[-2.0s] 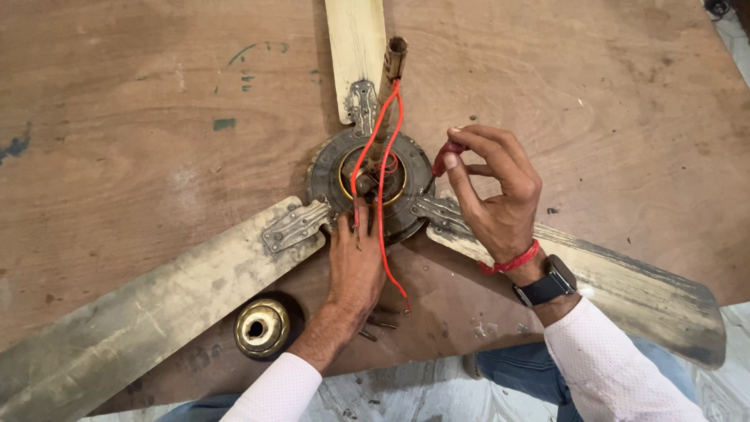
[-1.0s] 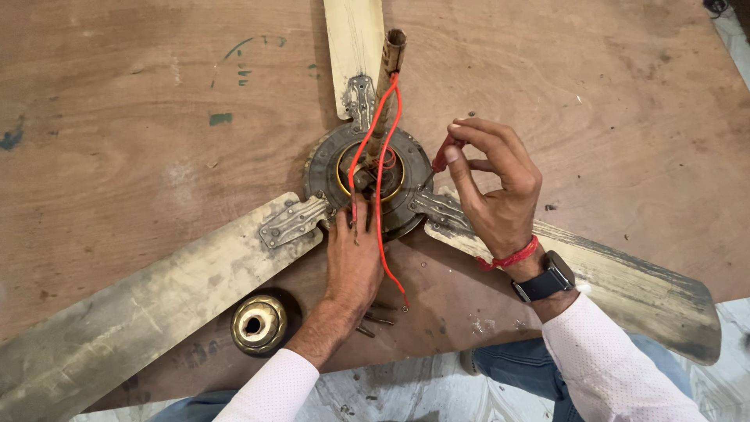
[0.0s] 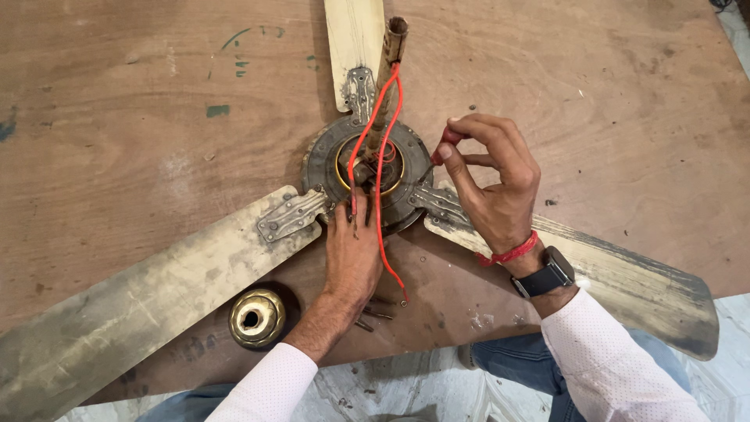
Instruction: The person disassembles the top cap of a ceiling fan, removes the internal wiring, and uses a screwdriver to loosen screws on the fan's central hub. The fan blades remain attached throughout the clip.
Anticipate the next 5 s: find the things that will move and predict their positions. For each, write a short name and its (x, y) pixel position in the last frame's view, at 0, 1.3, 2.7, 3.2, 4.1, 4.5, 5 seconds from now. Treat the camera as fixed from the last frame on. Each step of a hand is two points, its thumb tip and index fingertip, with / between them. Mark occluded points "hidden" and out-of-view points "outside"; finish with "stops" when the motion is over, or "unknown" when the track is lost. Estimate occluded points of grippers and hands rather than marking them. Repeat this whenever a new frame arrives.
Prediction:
red-handled screwdriver: (438, 156) (444, 155) (435, 191) (435, 190) (414, 239) (401, 270) (402, 268)
right hand: (446, 146)/(454, 121) (457, 142)/(465, 109) (420, 193)/(421, 178) (424, 188)/(423, 181) (401, 259)/(405, 240) (397, 284)/(398, 273) (394, 291)/(401, 273)

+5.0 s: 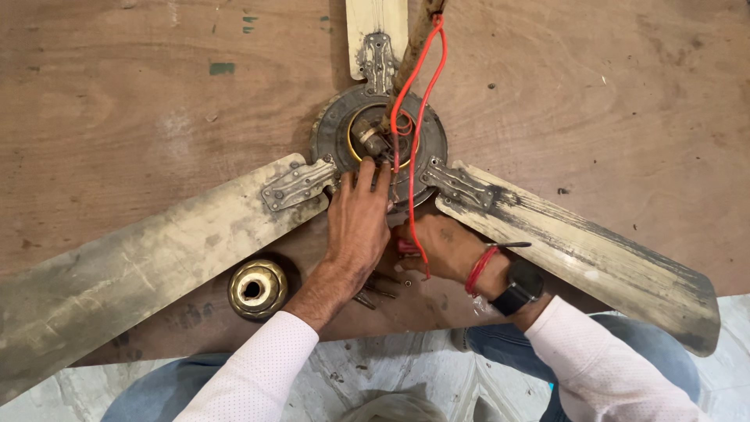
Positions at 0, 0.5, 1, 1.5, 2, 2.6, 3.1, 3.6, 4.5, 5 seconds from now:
red-handled screwdriver: (409, 246) (479, 177) (443, 194) (440, 191) (442, 191) (486, 153) (469, 145) (463, 148) (457, 144) (456, 145)
left hand: (379, 212)/(383, 165) (441, 249)/(458, 224) (448, 240)/(451, 216) (453, 227)/(445, 215) (459, 237)/(443, 224) (424, 214)/(413, 193) (393, 242)/(402, 206) (392, 248)/(403, 212) stops
right hand: (400, 269)/(408, 251) (468, 129)/(457, 149) (450, 144)/(435, 159) (439, 150)/(424, 165) (442, 145)/(427, 164) (518, 114)/(505, 86) (472, 122)/(485, 105) (451, 134)/(467, 104) (456, 141)/(472, 93) (452, 144)/(470, 101)

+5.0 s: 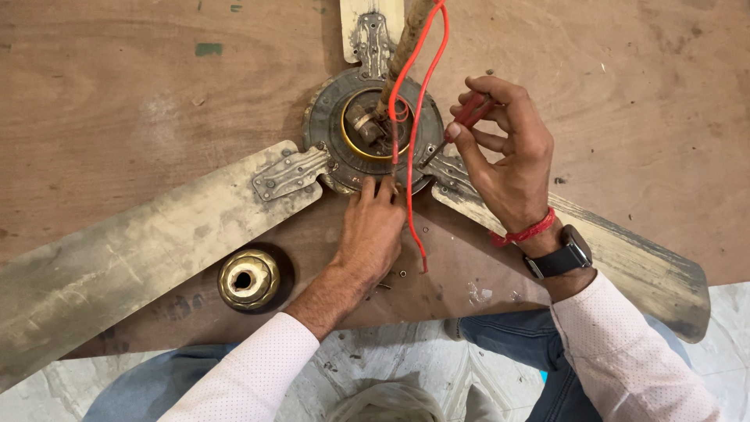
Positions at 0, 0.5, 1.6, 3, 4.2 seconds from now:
left hand: (384, 232)/(395, 200) (376, 223)/(386, 183) (372, 206)/(348, 138) stops
right hand: (450, 129)/(472, 82) (450, 127)/(468, 93) (454, 135)/(454, 112) (445, 135)/(454, 103) (463, 125)/(469, 96)

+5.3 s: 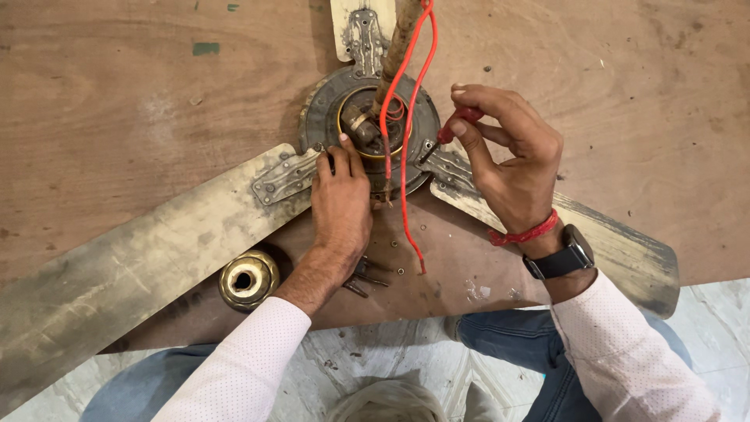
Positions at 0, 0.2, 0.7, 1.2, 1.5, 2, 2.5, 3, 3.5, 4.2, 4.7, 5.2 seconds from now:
left hand: (370, 204)/(342, 137) (366, 201)/(342, 136) (365, 203)/(344, 137) (362, 204)/(342, 137) (361, 202)/(344, 137) (366, 204)/(344, 139) (361, 199)/(343, 140) (357, 193)/(344, 140) (355, 201)/(343, 139) (353, 205)/(344, 144) (355, 198)/(344, 141) (355, 192)/(341, 140)

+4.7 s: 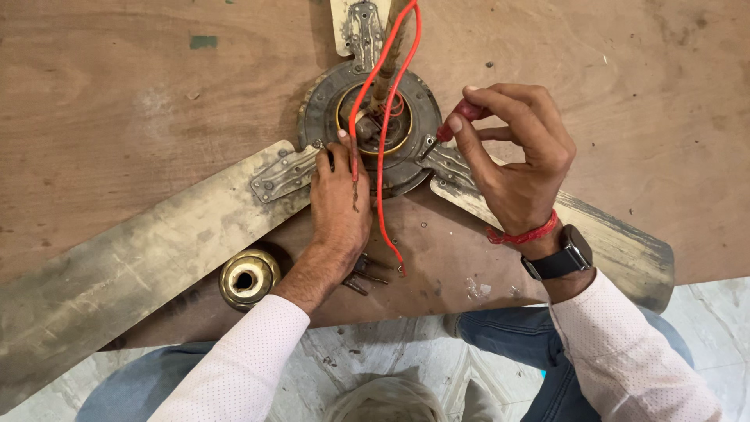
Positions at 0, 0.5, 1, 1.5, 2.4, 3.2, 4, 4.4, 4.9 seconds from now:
right hand: (456, 116)/(467, 89) (459, 114)/(473, 89) (464, 110)/(475, 92) (469, 109)/(476, 92) (462, 112)/(473, 91) (471, 108)/(478, 93) (467, 111)/(475, 95) (472, 110)/(482, 98) (471, 107)/(483, 96)

